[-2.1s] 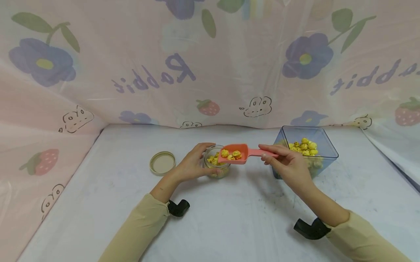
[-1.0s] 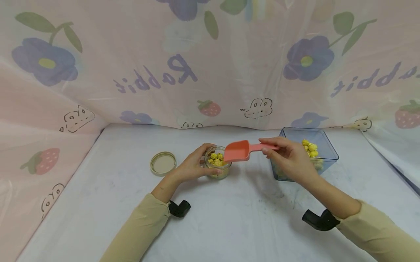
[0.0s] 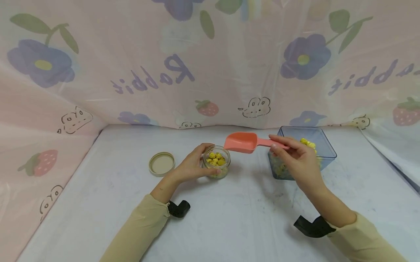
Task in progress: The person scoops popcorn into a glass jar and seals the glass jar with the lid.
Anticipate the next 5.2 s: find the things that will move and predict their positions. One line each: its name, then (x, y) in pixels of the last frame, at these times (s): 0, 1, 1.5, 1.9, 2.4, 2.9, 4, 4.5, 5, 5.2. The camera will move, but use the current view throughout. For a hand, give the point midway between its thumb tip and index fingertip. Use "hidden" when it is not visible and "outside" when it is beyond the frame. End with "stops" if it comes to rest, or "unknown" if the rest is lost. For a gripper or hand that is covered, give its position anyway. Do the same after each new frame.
pink plastic scoop: (249, 143) (277, 132) (300, 130) (314, 132) (325, 136) (327, 139) (316, 143) (310, 142) (302, 143) (305, 143)
left hand: (218, 159) (235, 144) (259, 141) (275, 144) (289, 145) (293, 144) (296, 140) stops
right hand: (274, 143) (306, 135) (331, 134) (347, 137) (356, 140) (357, 141) (344, 140) (335, 139) (324, 142) (329, 141)

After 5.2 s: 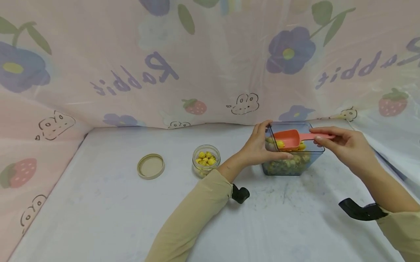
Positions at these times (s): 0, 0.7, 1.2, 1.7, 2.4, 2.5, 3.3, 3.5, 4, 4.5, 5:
pink plastic scoop: (293, 139) (299, 136) (304, 133) (302, 129) (285, 128) (282, 128) (259, 135) (252, 138) (241, 144) (234, 147) (232, 151)
left hand: (285, 137) (284, 137) (283, 137) (274, 131) (260, 131) (258, 131) (230, 140) (223, 142) (213, 147) (206, 153) (206, 158)
right hand: (316, 136) (323, 135) (328, 133) (328, 129) (312, 128) (311, 128) (285, 135) (278, 138) (266, 143) (257, 145) (255, 148)

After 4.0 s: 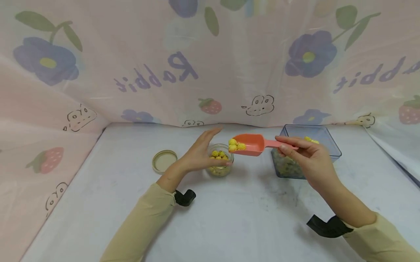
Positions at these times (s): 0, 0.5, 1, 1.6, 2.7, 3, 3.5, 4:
pink plastic scoop: (257, 144) (250, 147) (247, 150) (246, 153) (244, 148) (244, 148) (248, 147) (252, 146)
left hand: (227, 146) (221, 152) (220, 157) (220, 159) (220, 159) (220, 159) (220, 159) (221, 155)
right hand: (282, 144) (273, 146) (270, 149) (267, 152) (265, 146) (266, 146) (271, 145) (276, 146)

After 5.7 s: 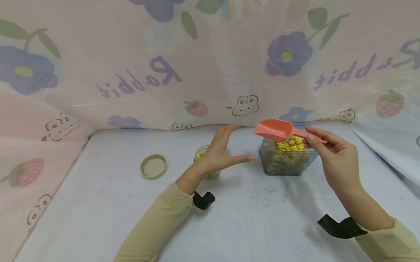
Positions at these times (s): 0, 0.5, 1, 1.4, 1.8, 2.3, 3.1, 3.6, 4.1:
pink plastic scoop: (282, 130) (295, 130) (305, 133) (310, 135) (310, 137) (307, 139) (308, 139) (306, 140) (296, 142)
left hand: (248, 141) (260, 141) (274, 141) (280, 140) (282, 138) stops
right hand: (312, 132) (324, 134) (335, 136) (336, 137) (336, 137) (333, 136) (333, 133) (325, 133) (315, 136)

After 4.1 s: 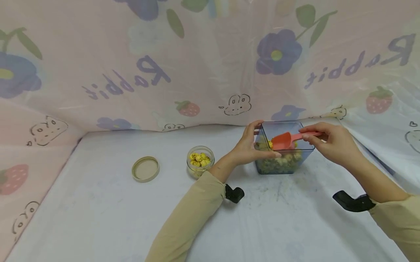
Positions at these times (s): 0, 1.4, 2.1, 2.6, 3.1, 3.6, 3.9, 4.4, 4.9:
pink plastic scoop: (287, 140) (287, 137) (293, 134) (293, 134) (298, 133) (295, 132) (289, 133) (271, 134) (256, 134)
left hand: (274, 136) (273, 136) (273, 136) (273, 136) (272, 136) (264, 133) (251, 131) (230, 134) (216, 139)
right hand: (306, 135) (310, 132) (316, 134) (317, 134) (324, 133) (321, 133) (315, 133) (299, 133) (283, 133)

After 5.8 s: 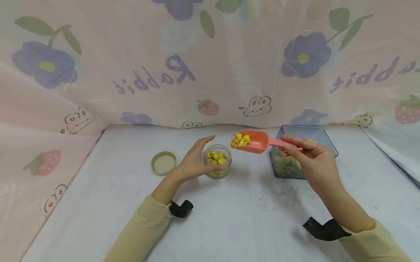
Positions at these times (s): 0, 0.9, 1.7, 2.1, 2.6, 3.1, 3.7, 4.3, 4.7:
pink plastic scoop: (259, 142) (247, 149) (241, 151) (239, 151) (238, 150) (246, 148) (253, 143) (267, 137) (280, 134)
right hand: (286, 143) (271, 149) (263, 151) (260, 149) (258, 148) (269, 147) (279, 144) (296, 139) (310, 138)

